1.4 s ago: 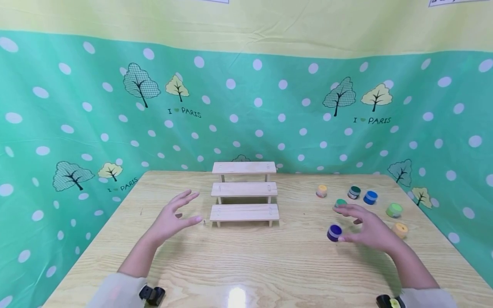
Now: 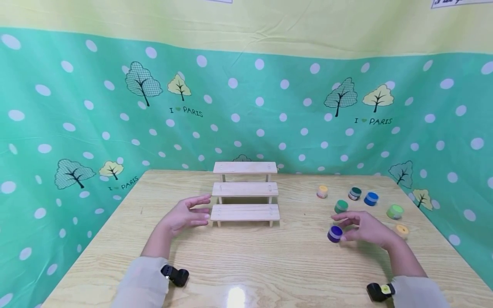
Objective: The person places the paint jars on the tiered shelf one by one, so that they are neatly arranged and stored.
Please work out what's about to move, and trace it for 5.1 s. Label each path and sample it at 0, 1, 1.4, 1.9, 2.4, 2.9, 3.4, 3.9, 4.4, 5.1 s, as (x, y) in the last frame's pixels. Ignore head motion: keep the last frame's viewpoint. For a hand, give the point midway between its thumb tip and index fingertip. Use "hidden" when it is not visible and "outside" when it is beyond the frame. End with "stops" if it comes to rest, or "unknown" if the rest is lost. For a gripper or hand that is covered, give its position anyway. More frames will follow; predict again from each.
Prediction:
dark purple paint jar: (335, 234) (328, 228) (322, 221) (313, 214) (303, 205) (293, 200) (282, 194) (270, 186) (259, 179) (243, 171)
right hand: (335, 230) (326, 227) (321, 221) (311, 213) (300, 204) (290, 199) (279, 192) (266, 185) (255, 178) (238, 168)

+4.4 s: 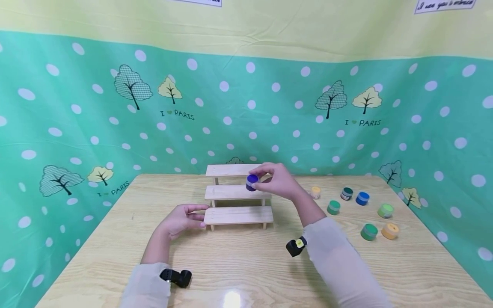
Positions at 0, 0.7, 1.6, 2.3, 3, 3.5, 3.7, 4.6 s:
dark purple paint jar: (252, 182) (235, 174) (222, 167) (217, 166) stops
right hand: (248, 181) (230, 171) (219, 163) (215, 163) (223, 167) (234, 175) (240, 178) (265, 194)

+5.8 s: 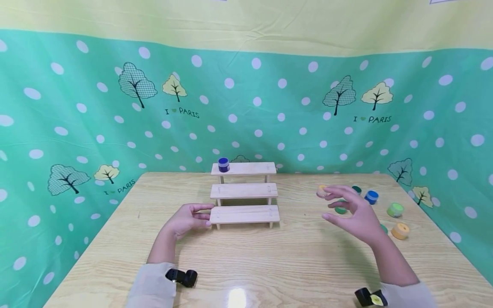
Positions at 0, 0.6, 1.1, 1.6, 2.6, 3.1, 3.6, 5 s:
green paint jar: (382, 230) (382, 230) (382, 230) (382, 230) (373, 230) (366, 230) (359, 224) (329, 218)
right hand: (323, 204) (348, 206) (363, 212) (376, 217) (370, 229) (364, 228) (359, 221) (328, 216)

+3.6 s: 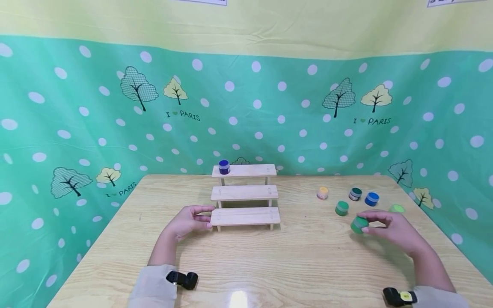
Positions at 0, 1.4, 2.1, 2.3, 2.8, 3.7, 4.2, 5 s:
green paint jar: (359, 225) (329, 219) (316, 209) (311, 206) (300, 199) (279, 181) (265, 172) (251, 165)
right hand: (359, 223) (329, 218) (315, 208) (310, 205) (298, 198) (275, 180) (261, 171) (247, 163)

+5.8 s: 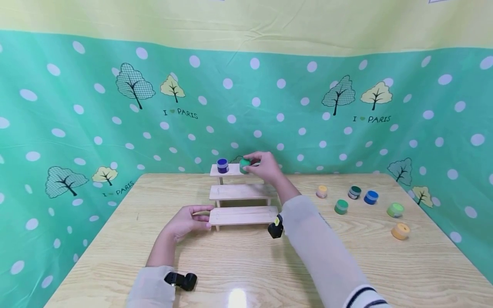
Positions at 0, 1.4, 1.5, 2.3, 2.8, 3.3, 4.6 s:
right hand: (240, 164) (254, 167) (256, 167) (272, 178) (290, 184) (306, 190) (342, 199)

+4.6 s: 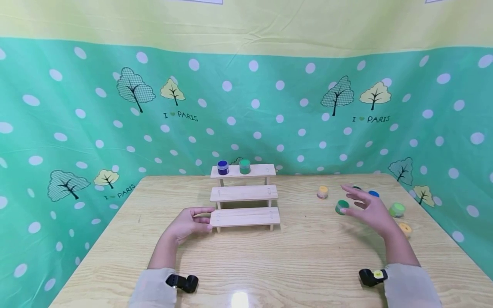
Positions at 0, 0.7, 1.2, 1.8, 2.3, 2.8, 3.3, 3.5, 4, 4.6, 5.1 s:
green paint jar: (342, 207) (342, 206) (342, 207) (338, 206) (334, 205) (328, 203) (318, 199) (314, 196) (303, 188) (290, 178) (281, 173)
right hand: (342, 199) (342, 205) (340, 205) (337, 204) (332, 203) (325, 202) (316, 199) (311, 195) (301, 188) (287, 178) (277, 174)

